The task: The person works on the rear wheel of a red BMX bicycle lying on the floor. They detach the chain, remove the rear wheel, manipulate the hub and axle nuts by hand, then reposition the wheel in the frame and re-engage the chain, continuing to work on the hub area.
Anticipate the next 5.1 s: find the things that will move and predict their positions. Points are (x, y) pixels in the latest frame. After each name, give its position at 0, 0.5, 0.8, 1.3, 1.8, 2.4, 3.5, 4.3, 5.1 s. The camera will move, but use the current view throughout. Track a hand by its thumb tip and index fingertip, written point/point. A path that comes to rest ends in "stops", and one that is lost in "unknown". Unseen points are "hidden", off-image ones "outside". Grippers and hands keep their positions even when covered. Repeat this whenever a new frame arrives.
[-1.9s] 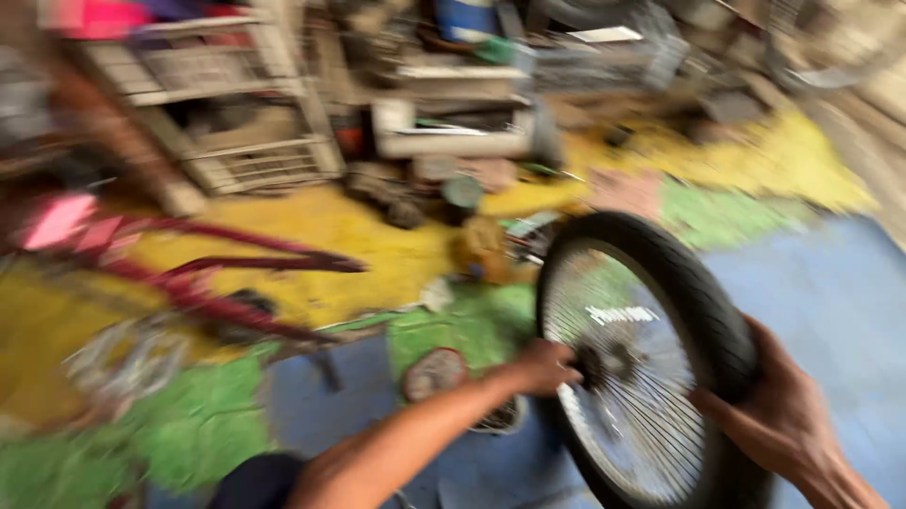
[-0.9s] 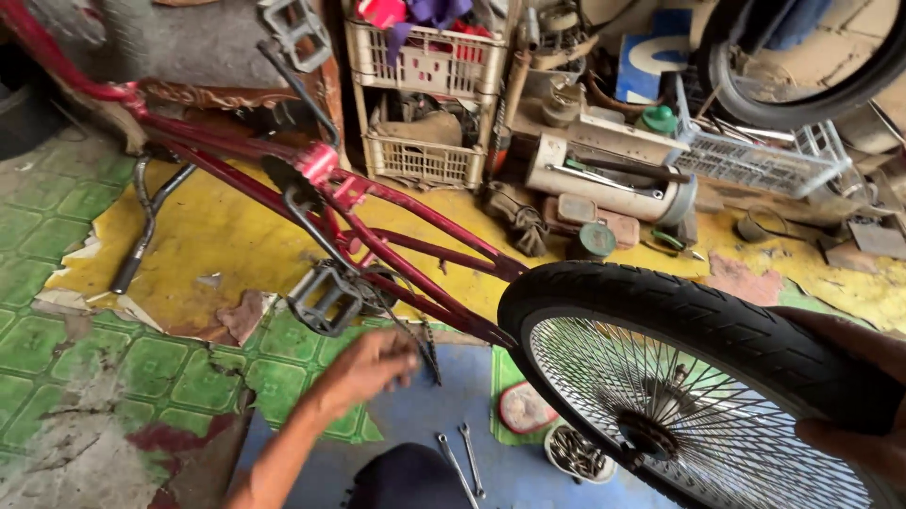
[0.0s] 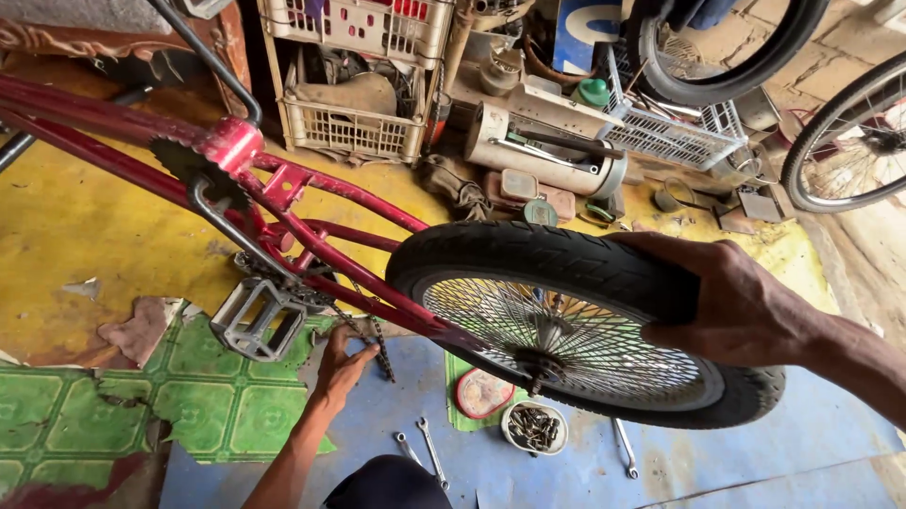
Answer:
black-tired spoked BMX wheel: (573, 328) (540, 310) (525, 300) (516, 295) (518, 284) (540, 286) (542, 286) (542, 280) (559, 286)
bicycle chain: (371, 336) (392, 349) (395, 339) (389, 336) (377, 324) (365, 336) (377, 313) (368, 333) (384, 318)
red BMX bicycle frame: (212, 163) (212, 163) (212, 163) (212, 163) (218, 156) (203, 170) (228, 156) stops
left hand: (383, 341)/(364, 323) (415, 391)/(424, 385) (440, 396)/(446, 387) (445, 392)/(448, 385) (431, 373)/(428, 348) (418, 391)/(410, 371) (462, 359)/(445, 346) (412, 375)/(413, 354) (432, 359)/(427, 344)
right hand: (642, 333)/(612, 235) (594, 308)/(559, 212) (575, 294)/(536, 200) (568, 287)/(526, 189) (553, 282)/(510, 192) (532, 270)/(484, 201) (613, 363)/(635, 285) (587, 328)/(613, 262) (432, 365)/(420, 356)

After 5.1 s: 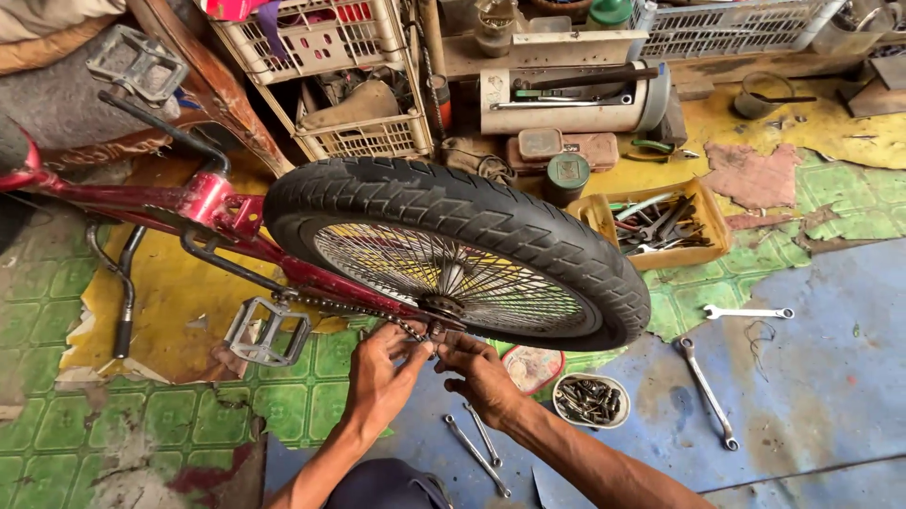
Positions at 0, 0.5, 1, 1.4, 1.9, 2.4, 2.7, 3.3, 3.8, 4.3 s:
bicycle chain: (375, 314) (381, 317) (393, 319) (420, 315) (407, 300) (393, 292) (391, 300) (408, 307) (415, 308) (386, 310)
left hand: (428, 345)/(424, 332) (423, 346)/(423, 341) (412, 333)/(423, 327) (392, 315)/(402, 290) (368, 304)/(382, 278) (326, 316)/(354, 259) (375, 350)/(385, 337) (302, 277)/(317, 259) (307, 268)/(315, 249) (340, 324)/(327, 299)
right hand: (442, 350)/(433, 342) (462, 342)/(460, 345) (443, 373)/(461, 346) (473, 336)/(482, 329) (478, 329)/(483, 318) (501, 314)/(504, 302) (517, 302)/(525, 292) (521, 307)/(528, 293) (522, 304)/(526, 291) (512, 348)/(496, 321)

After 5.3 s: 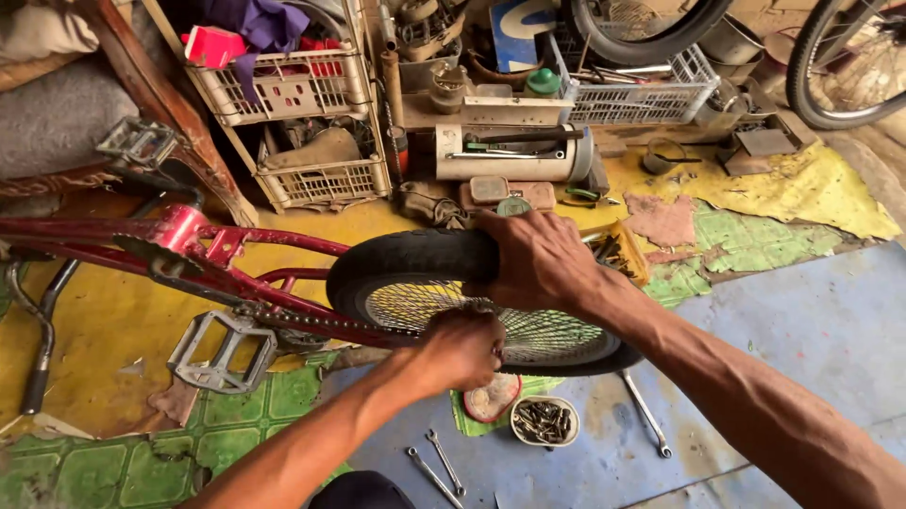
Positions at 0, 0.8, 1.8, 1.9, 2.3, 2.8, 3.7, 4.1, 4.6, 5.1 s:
black-tired spoked BMX wheel: (488, 304) (458, 293) (459, 294) (454, 299) (431, 300) (421, 306) (413, 298) (403, 296) (400, 296) (423, 281)
bicycle chain: (340, 325) (326, 316) (417, 303) (412, 307) (409, 308) (404, 308) (399, 298) (390, 296) (366, 300) (375, 311)
left hand: (498, 354)/(490, 345) (500, 317)/(496, 314) (403, 310)/(394, 296) (404, 313)/(401, 275) (394, 293)/(395, 215) (388, 290)/(394, 216) (369, 273)/(396, 211) (362, 272)/(385, 210) (370, 265)/(345, 192) (329, 264)/(334, 208)
right hand: (478, 292)/(479, 226) (440, 276)/(454, 216) (459, 264)/(481, 215) (462, 268)/(484, 221) (444, 267)/(465, 219) (440, 274)/(463, 228) (436, 264)/(464, 221) (426, 263)/(452, 216) (390, 277)/(417, 211) (378, 276)/(394, 200)

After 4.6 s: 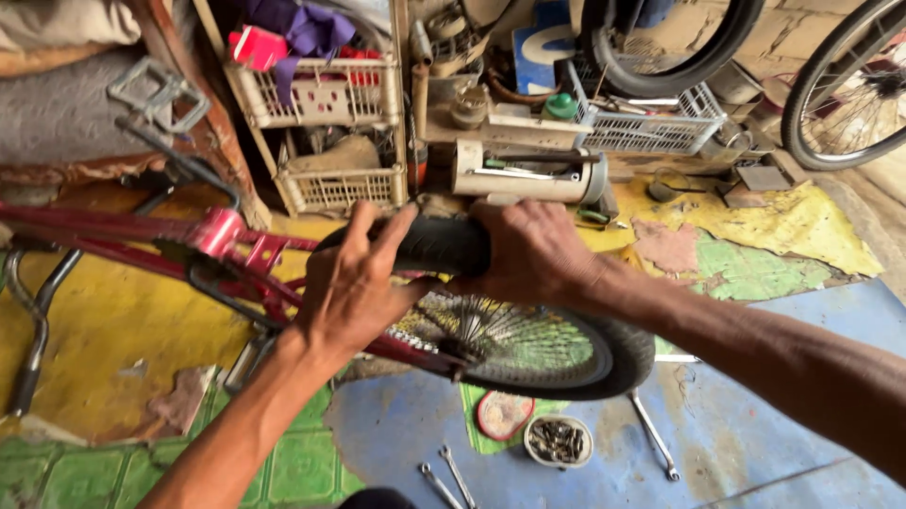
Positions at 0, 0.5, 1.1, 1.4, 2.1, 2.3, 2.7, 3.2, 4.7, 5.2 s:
bicycle chain: (425, 314) (424, 324) (407, 315) (404, 312) (318, 307) (309, 307) (291, 295) (272, 281) stops
left hand: (427, 279)/(413, 205) (379, 275)/(389, 219) (370, 274)/(366, 210) (367, 294)/(379, 208) (268, 270)/(247, 299) (228, 267)/(186, 271) (181, 239)/(160, 246) (168, 230)/(166, 215) (165, 250)/(162, 234) (164, 251)/(161, 234)
right hand: (449, 292)/(476, 228) (444, 291)/(457, 216) (578, 364)/(578, 325) (580, 354)/(580, 308) (584, 355)/(585, 310) (581, 352)/(587, 311) (585, 354)/(591, 311) (585, 344)/(594, 290) (583, 350)/(593, 295) (578, 344)/(592, 288)

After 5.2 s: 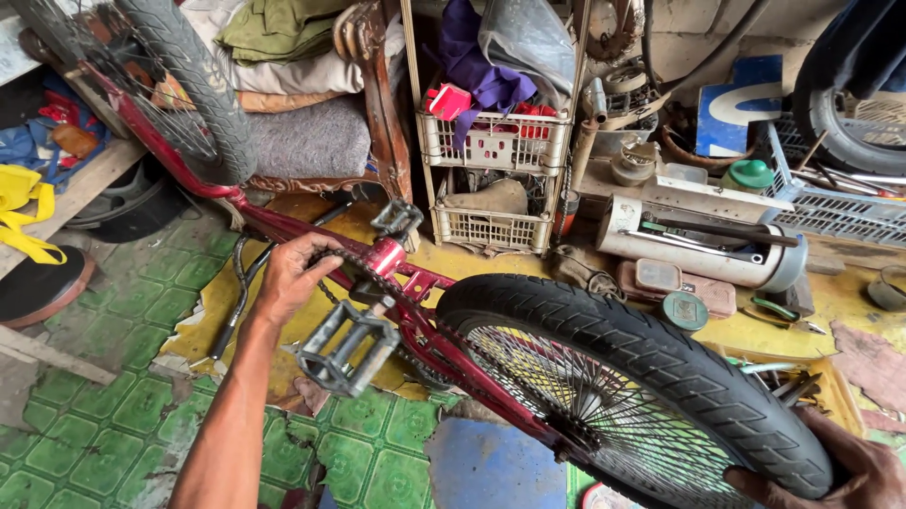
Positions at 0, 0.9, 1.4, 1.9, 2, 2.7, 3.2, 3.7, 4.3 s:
black-tired spoked BMX wheel: (620, 399) (611, 395) (617, 396) (624, 391) (623, 389) (622, 390) (616, 398) (602, 403) (612, 391)
bicycle chain: (411, 311) (409, 310) (414, 309) (412, 300) (411, 300) (412, 307) (417, 317) (427, 322) (420, 317)
left hand: (340, 263)/(341, 248) (340, 254)/(340, 239) (342, 261)/(343, 242) (335, 263)/(333, 245) (335, 260)/(333, 243) (327, 253)/(323, 236) (344, 273)/(347, 265) (375, 299)/(371, 280) (382, 283)/(385, 275)
right hand: (736, 473)/(768, 408) (725, 468)/(758, 408) (736, 466)/(769, 403) (732, 453)/(761, 395) (727, 450)/(754, 394) (734, 455)/(774, 397) (728, 460)/(756, 398) (718, 470)/(744, 412) (720, 455)/(749, 389)

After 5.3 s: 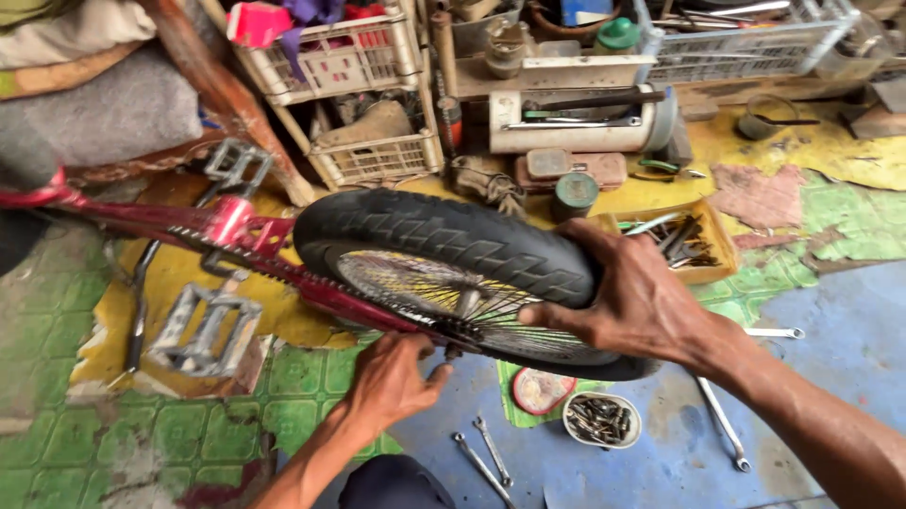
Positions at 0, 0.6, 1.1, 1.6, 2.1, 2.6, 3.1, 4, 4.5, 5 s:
black-tired spoked BMX wheel: (470, 286) (449, 287) (406, 277) (428, 309) (465, 324) (465, 324) (465, 324) (458, 276) (466, 264) (471, 264)
left hand: (447, 369)/(429, 350) (456, 363)/(459, 359) (450, 349)/(446, 356) (444, 373)/(426, 378) (371, 430)/(383, 438) (475, 336)/(484, 349) (506, 349)/(514, 355) (331, 309)/(346, 294) (292, 257)/(309, 262) (440, 367)/(425, 361)
right hand: (526, 322)/(549, 234) (558, 332)/(567, 260) (551, 343)/(557, 273) (595, 307)/(568, 260) (848, 202)/(811, 257) (698, 173)/(674, 198) (672, 275)/(666, 285) (506, 255)/(512, 257) (511, 243)/(514, 243) (512, 252)/(516, 251)

